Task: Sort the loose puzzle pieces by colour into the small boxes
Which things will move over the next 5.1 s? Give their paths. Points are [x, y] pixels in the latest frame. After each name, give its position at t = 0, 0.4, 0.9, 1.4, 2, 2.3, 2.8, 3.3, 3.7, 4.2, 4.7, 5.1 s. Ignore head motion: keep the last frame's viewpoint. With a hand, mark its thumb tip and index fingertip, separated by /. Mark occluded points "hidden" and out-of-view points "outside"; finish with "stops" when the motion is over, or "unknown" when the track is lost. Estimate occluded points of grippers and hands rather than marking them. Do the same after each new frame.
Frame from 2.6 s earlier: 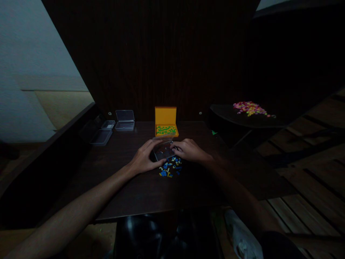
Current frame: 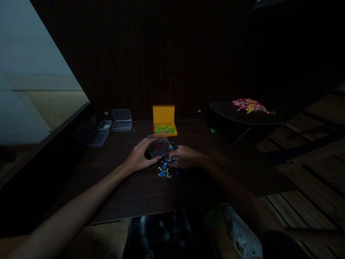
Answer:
left hand: [160, 157]/[157, 140] [160, 157]/[158, 140] [163, 161]/[162, 143] [163, 161]/[163, 143] [160, 157]/[158, 140] [159, 156]/[157, 139] [159, 156]/[157, 139] [161, 158]/[159, 141] [164, 163]/[165, 145] [165, 163]/[165, 144] [162, 158]/[159, 140] [160, 155]/[157, 139]
right hand: [173, 166]/[170, 164] [170, 159]/[170, 160] [172, 154]/[172, 154] [174, 153]/[171, 152] [172, 157]/[169, 157] [171, 167]/[167, 169] [169, 168]/[165, 167] [168, 155]/[167, 154] [169, 157]/[167, 157] [170, 157]/[167, 156] [168, 157]/[165, 157] [165, 166]/[160, 166]

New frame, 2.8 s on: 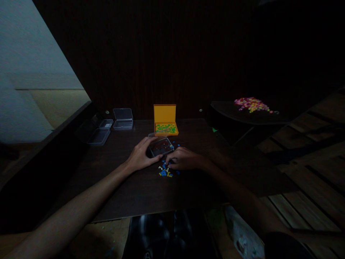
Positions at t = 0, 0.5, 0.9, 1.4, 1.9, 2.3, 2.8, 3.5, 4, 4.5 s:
small clear plastic hinged box: [161, 146] [161, 147] [166, 151] [166, 151] [163, 148] [161, 146] [160, 146] [161, 147] [165, 151] [165, 150]
left hand: [161, 155]/[158, 138] [162, 157]/[160, 140] [165, 162]/[166, 144] [166, 162]/[166, 144] [163, 157]/[160, 139] [161, 154]/[158, 138] [160, 155]/[158, 138] [161, 156]/[160, 139] [164, 161]/[165, 143] [165, 160]/[164, 142]
right hand: [170, 167]/[166, 167] [169, 154]/[168, 153] [170, 156]/[168, 156] [171, 156]/[168, 155] [169, 156]/[166, 156] [166, 165]/[160, 165] [167, 166]/[163, 165] [166, 152]/[164, 152] [168, 154]/[166, 155] [170, 150]/[166, 150]

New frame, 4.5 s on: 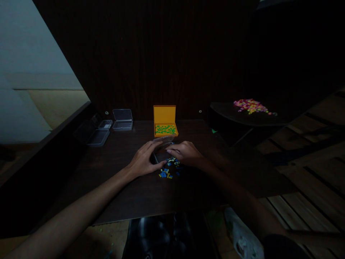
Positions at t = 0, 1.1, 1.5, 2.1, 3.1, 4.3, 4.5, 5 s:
left hand: [164, 161]/[164, 143] [164, 161]/[163, 142] [164, 161]/[163, 143] [164, 162]/[164, 144] [164, 162]/[164, 143] [160, 155]/[158, 139] stops
right hand: [169, 151]/[166, 151] [172, 159]/[167, 158] [172, 160]/[169, 158] [170, 157]/[169, 157] [170, 154]/[168, 154] [163, 169]/[159, 168] [163, 168]/[158, 166] [165, 166]/[159, 164]

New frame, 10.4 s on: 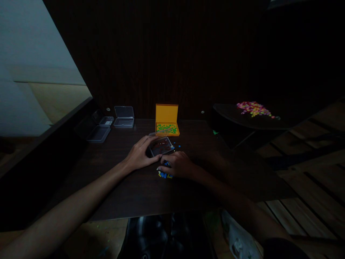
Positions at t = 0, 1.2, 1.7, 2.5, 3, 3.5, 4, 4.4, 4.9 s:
right hand: [159, 170]/[161, 164] [160, 168]/[161, 167] [159, 152]/[159, 152] [169, 145]/[166, 145] [168, 164]/[166, 160] [166, 165]/[165, 161] stops

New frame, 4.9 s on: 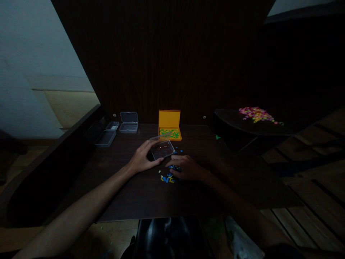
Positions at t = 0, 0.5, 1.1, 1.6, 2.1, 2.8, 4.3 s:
small clear plastic hinged box: [162, 149] [163, 149] [163, 150] [164, 149] [162, 154] [161, 153] [157, 143]
left hand: [162, 159]/[160, 142] [162, 159]/[161, 143] [162, 159]/[162, 142] [163, 158]/[162, 141] [164, 162]/[165, 145] [163, 162]/[163, 144] [157, 151]/[154, 137]
right hand: [171, 171]/[166, 168] [169, 173]/[167, 173] [168, 170]/[167, 168] [168, 170]/[168, 169] [166, 156]/[166, 155] [165, 154]/[163, 154] [183, 150]/[180, 150]

